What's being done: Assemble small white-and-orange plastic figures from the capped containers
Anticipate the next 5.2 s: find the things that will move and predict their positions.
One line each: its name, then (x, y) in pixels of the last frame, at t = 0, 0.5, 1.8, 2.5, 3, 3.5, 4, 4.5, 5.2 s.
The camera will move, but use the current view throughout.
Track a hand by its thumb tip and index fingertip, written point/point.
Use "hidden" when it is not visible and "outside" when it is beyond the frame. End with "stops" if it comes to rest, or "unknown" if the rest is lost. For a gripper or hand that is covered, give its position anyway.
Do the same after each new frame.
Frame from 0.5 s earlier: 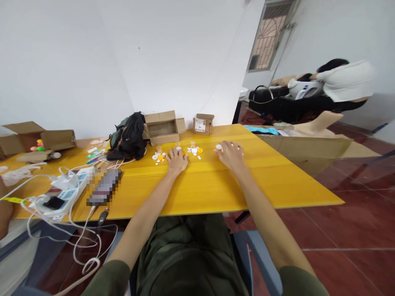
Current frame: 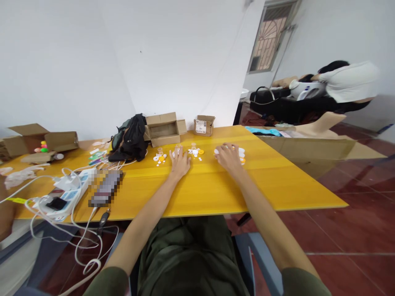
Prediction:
clear plastic container cup: (217, 155) (188, 170) (185, 167) (183, 169) (182, 168) (183, 165) (180, 165) stops
orange container cap: (217, 153) (190, 168) (187, 165) (185, 167) (186, 167) (188, 164) (188, 168) stops
white round cap top: (217, 151) (189, 167) (187, 164) (185, 165) (186, 166) (189, 164) (188, 167) stops
left hand: (188, 159)/(189, 154) (192, 172)/(191, 169) (188, 171)/(186, 166) (193, 171)/(185, 166) (191, 173)/(184, 166) (186, 162)/(183, 166) (186, 160)/(180, 170) (181, 158)/(176, 168) (180, 162)/(179, 165)
right hand: (215, 154)/(213, 152) (185, 167)/(187, 167) (186, 162)/(185, 166) (183, 166)/(182, 167) (183, 166)/(185, 167) (184, 168)/(185, 163) (181, 174)/(184, 168) stops

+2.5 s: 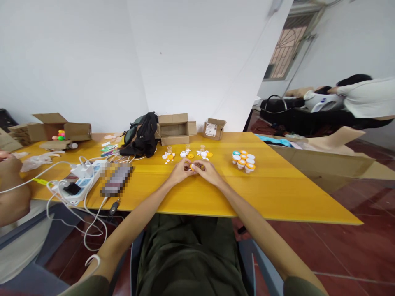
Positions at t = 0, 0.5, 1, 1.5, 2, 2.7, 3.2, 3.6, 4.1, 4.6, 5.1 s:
left hand: (200, 172)/(191, 166) (197, 174)/(191, 166) (193, 162)/(190, 166) (193, 160)/(186, 169) (188, 158)/(183, 167) (187, 161)/(185, 164) (183, 168)/(184, 168) (195, 174)/(193, 167) (194, 174)/(193, 171) (195, 174)/(193, 171) (196, 172)/(193, 174)
right hand: (189, 166)/(188, 167) (189, 166)/(191, 167) (191, 168)/(192, 164) (188, 173)/(190, 169) (188, 172)/(188, 170) (188, 175)/(190, 172) (188, 173)/(191, 173) (191, 165)/(194, 167) (189, 169)/(191, 171) stops

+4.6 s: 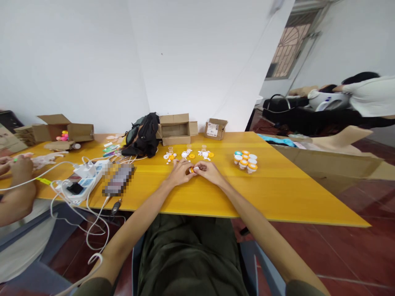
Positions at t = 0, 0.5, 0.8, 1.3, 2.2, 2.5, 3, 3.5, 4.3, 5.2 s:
orange container cap: (192, 170) (193, 170) (193, 170) (192, 170) (192, 170) (192, 169) (193, 170) (194, 170) (193, 172) (190, 179)
left hand: (196, 174)/(195, 171) (197, 172)/(195, 175) (197, 172)/(195, 174) (197, 173)/(195, 173) (195, 173)/(194, 169) (194, 173)/(194, 171) (194, 173)/(195, 174) (195, 173)/(195, 174) (196, 177)/(192, 172) (183, 166)/(187, 165)

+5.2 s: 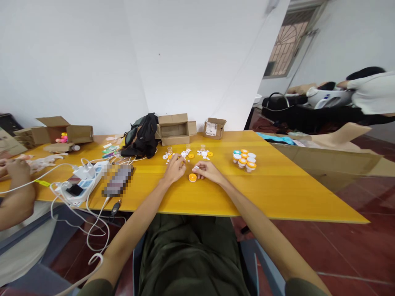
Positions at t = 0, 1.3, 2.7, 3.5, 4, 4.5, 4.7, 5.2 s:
left hand: (182, 166)/(187, 165) (191, 164)/(193, 164) (191, 164)/(195, 162) stops
right hand: (189, 172)/(193, 171) (191, 164)/(192, 167) (195, 161)/(192, 166) (193, 163)/(193, 170) (194, 164)/(193, 170) (193, 164)/(193, 171) (193, 161)/(194, 171) (197, 157)/(197, 169)

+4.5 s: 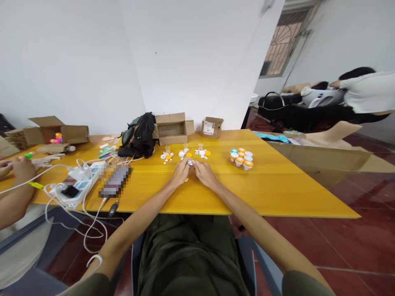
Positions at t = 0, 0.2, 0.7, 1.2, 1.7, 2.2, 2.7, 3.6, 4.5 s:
right hand: (190, 163)/(191, 170) (191, 160)/(192, 170) (194, 156)/(195, 168) (191, 159)/(194, 167) (189, 162)/(192, 169) (190, 163)/(189, 165) (189, 162)/(189, 167) (195, 157)/(195, 168) (192, 168)/(191, 168)

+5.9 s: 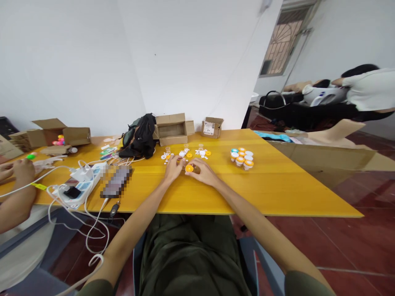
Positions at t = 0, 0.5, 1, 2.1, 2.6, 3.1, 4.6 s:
white round cap insert: hidden hidden hidden (194, 166) (195, 170) (195, 174) (195, 174)
left hand: (183, 160)/(184, 160) (190, 169)/(191, 163) (191, 169)/(189, 167) (196, 170)/(194, 164) (195, 173)/(195, 168) (193, 177)/(196, 173) (196, 178)/(195, 178)
right hand: (184, 173)/(185, 169) (188, 169)/(188, 164) (188, 169)/(188, 165) (195, 165)/(195, 165) (192, 170)/(197, 169) (194, 176)/(196, 177) (196, 176)/(196, 177)

